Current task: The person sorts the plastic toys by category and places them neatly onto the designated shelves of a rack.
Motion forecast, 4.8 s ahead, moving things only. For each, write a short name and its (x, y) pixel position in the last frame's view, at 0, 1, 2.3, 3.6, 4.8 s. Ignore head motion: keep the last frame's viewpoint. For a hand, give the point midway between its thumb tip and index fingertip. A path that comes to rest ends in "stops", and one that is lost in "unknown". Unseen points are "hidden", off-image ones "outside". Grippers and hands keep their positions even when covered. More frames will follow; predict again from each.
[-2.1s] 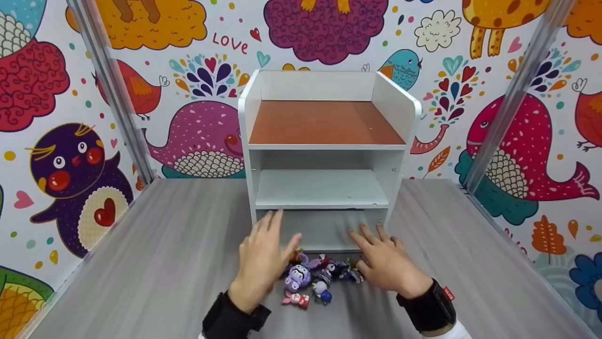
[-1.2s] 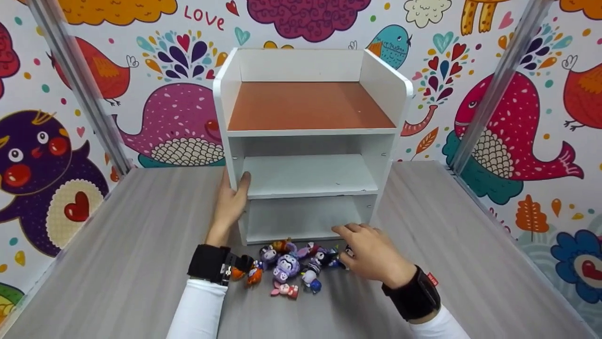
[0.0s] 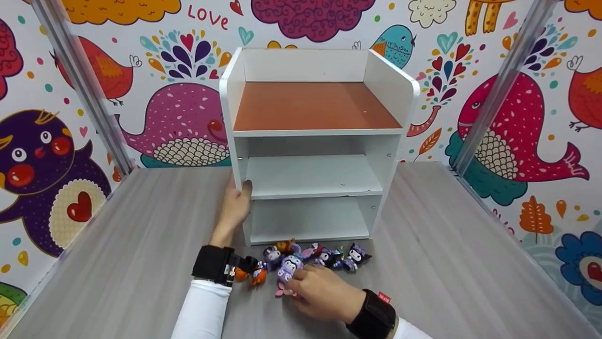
pink Piglet figurine: (284, 291) hidden (355, 220) stops
right hand: (292, 300) (289, 307) (352, 229) (350, 221) (352, 226)

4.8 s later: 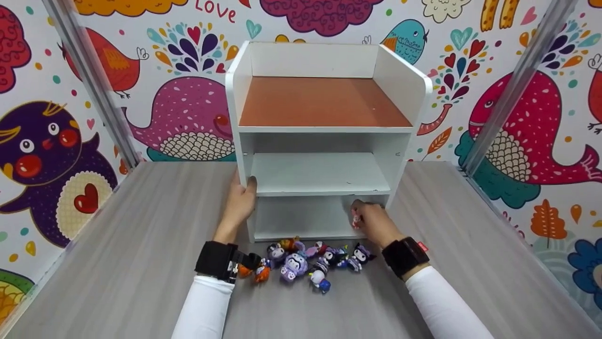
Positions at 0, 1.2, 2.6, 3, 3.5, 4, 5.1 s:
orange Tigger figurine: (245, 271) (245, 271) (245, 271) (245, 271) (246, 269) (245, 270) (281, 239)
right hand: (358, 225) (358, 222) (272, 268) (262, 268) (250, 259) (249, 262) (283, 242)

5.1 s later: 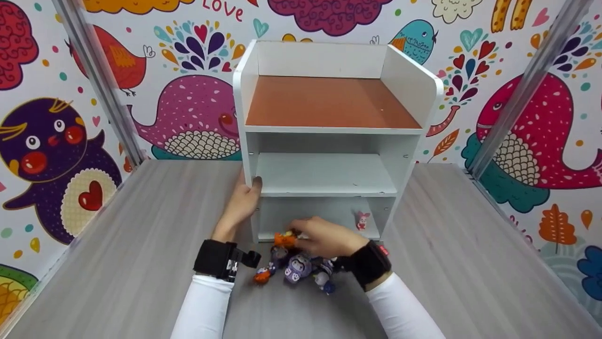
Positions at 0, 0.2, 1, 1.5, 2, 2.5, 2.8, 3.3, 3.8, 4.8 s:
orange Tigger figurine: (286, 240) (303, 230) (329, 226) (335, 220) (336, 218) (338, 222) (340, 218) (343, 214) (341, 214) (346, 216)
right hand: (287, 244) (306, 235) (328, 226) (331, 228) (335, 227) (329, 219) (332, 223) (337, 220) (338, 218) (343, 218)

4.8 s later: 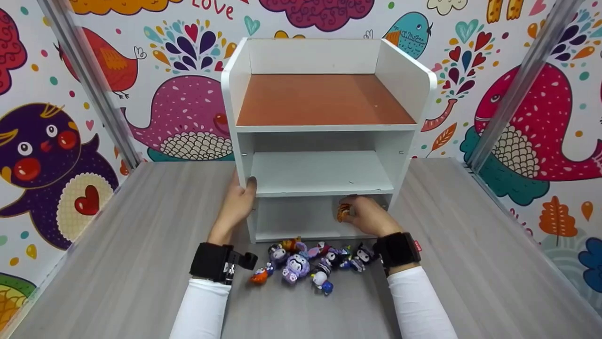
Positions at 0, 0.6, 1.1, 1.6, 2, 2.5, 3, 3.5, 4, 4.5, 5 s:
right hand: (340, 216) (344, 218) (343, 221) (344, 222) (343, 223) (343, 224) (344, 220) (338, 229) (294, 247) (288, 252) (289, 250)

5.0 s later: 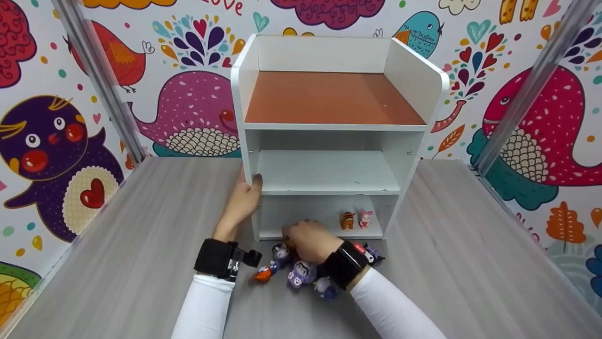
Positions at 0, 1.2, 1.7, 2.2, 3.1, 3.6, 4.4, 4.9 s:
yellow Winnie the Pooh figurine: (291, 244) (326, 221) (333, 213) (331, 214) (331, 220) stops
right hand: (293, 249) (320, 230) (323, 225) (325, 223) (323, 226) (327, 219) stops

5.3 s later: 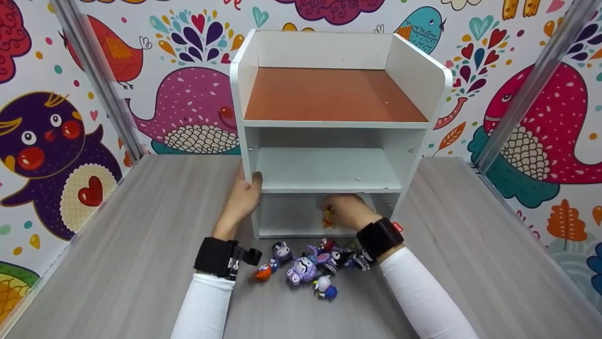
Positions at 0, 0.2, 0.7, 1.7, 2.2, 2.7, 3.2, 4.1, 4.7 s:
blue-grey Eeyore figurine: (351, 254) (351, 254) (351, 254) hidden hidden (348, 250) (354, 244) (357, 227) (361, 210)
right hand: (325, 218) (326, 217) (331, 219) (350, 257) (349, 264) (350, 263) (351, 254) (354, 238) (357, 218)

